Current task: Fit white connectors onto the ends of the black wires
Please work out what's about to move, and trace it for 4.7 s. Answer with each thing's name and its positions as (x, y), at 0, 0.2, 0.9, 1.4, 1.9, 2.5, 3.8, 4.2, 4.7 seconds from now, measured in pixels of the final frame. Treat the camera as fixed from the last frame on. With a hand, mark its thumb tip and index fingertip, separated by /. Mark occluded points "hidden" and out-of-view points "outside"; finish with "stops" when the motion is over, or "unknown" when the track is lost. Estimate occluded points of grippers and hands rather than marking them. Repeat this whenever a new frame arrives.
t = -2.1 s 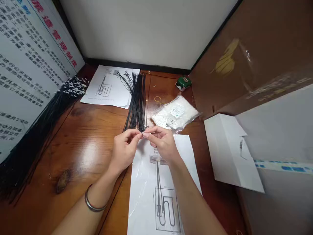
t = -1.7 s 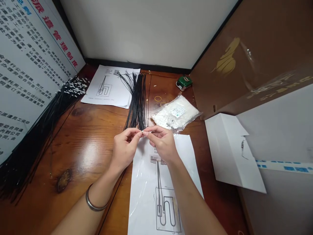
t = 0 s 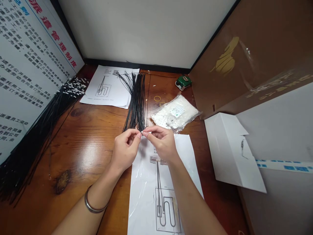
left hand: (140, 134)/(141, 138) (140, 135)/(141, 139) (140, 133)/(141, 134) (140, 134)/(142, 135) (141, 134)/(142, 134) (141, 134)/(142, 136) (121, 132)/(129, 129) (141, 135)/(143, 133) (140, 135)/(141, 133)
right hand: (143, 133)/(144, 133) (143, 134)/(144, 135) (143, 132)/(139, 132) (143, 132)/(138, 133) (144, 131)/(140, 132) (145, 133)/(140, 133) (150, 129)/(145, 129) (147, 130)/(144, 131) (144, 131)/(142, 132)

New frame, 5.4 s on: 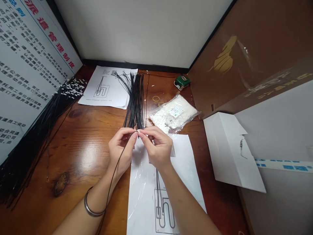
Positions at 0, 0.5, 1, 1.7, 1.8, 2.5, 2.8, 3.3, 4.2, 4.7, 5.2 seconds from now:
thin black wire: (112, 182) (112, 182) (113, 182) (112, 183) (113, 183) (121, 184) (120, 184) (119, 185) (59, 154) (49, 137) (49, 137)
left hand: (138, 134)/(136, 134) (138, 134)/(136, 135) (139, 135)/(139, 135) (138, 135)/(138, 136) (139, 135)/(139, 135) (142, 135)/(140, 140) (142, 135)/(139, 138) (142, 135)/(140, 138) (67, 113)/(70, 110) (119, 138)/(114, 143) (123, 127)/(122, 136)
right hand: (141, 134)/(137, 134) (142, 134)/(138, 134) (145, 134)/(140, 133) (144, 135)/(139, 135) (144, 134)/(140, 134) (143, 135)/(140, 136) (143, 134)/(140, 135) (144, 133)/(142, 134) (150, 131)/(148, 130) (148, 133)/(147, 134) (148, 133)/(147, 135)

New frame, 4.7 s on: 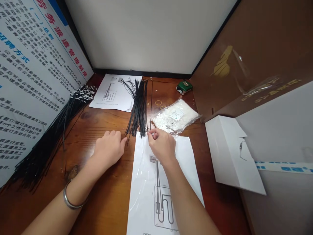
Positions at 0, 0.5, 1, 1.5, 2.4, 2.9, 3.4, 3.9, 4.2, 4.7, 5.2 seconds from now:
thin black wire: (127, 131) (128, 130) (128, 131) (129, 135) (127, 137) (131, 150) (126, 161) (117, 168) (116, 167) (121, 170) (119, 171)
left hand: (124, 137)/(119, 141) (128, 127)/(126, 135) (127, 136)/(123, 146) (129, 139)/(132, 143) (127, 146)/(129, 142) (129, 138)/(127, 141) (133, 137)/(130, 145) (133, 143)/(124, 156) (133, 135)/(132, 144) (135, 145)/(133, 151) (138, 146)/(136, 152)
right hand: (151, 134)/(149, 135) (150, 133)/(149, 135) (149, 134)/(148, 136) (149, 136)/(149, 141) (137, 143)/(137, 143) (129, 158)/(129, 158) (129, 161)/(125, 160) (134, 143)/(128, 140) (131, 154)/(125, 152) (140, 134)/(140, 134) (135, 138)/(134, 144)

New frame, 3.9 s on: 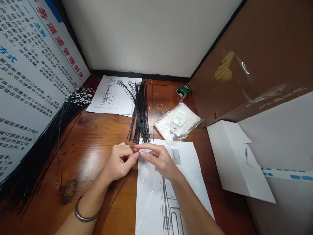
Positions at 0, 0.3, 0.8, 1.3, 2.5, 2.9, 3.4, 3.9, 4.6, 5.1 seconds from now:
thin black wire: (123, 183) (121, 181) (127, 185) (125, 186) (119, 190) (123, 188) (122, 187) (121, 188) (118, 191) (117, 190)
left hand: (139, 152)/(129, 167) (137, 143)/(136, 152) (141, 154)/(138, 161) (143, 155)/(141, 161) (148, 143)/(152, 146) (147, 143)/(148, 147) (148, 144)/(149, 149) (148, 144)/(149, 149) (147, 146)/(146, 152) (146, 145)/(145, 150)
right hand: (140, 153)/(133, 148) (137, 166)/(130, 163) (145, 142)/(144, 141) (141, 147)/(140, 153) (150, 141)/(146, 143) (176, 133)/(174, 131) (175, 132)/(174, 131) (178, 132)/(175, 131) (178, 131)/(176, 130) (175, 130)/(173, 131)

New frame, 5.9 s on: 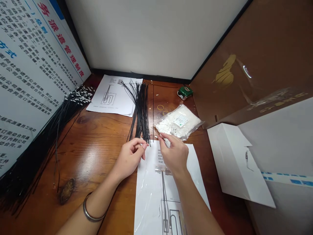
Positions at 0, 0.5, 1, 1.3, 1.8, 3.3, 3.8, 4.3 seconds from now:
small white connector: (159, 135) (176, 129) (175, 129) (150, 139) (147, 140) (147, 142) (147, 142) (149, 140)
right hand: (162, 138)/(159, 135) (177, 131)/(176, 128) (176, 133)/(175, 128) (150, 142)/(149, 140) (148, 143)/(148, 142) (148, 143)/(146, 143) (148, 142)/(144, 137) (150, 140)/(149, 139)

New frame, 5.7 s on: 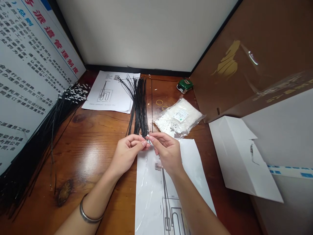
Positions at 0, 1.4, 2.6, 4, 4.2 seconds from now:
thin black wire: (115, 188) (126, 189) (122, 189) (119, 190) (119, 190)
right hand: (149, 137)/(148, 136) (150, 137)/(149, 136) (147, 140)/(147, 140) (147, 141)/(147, 142) (147, 141)/(147, 143)

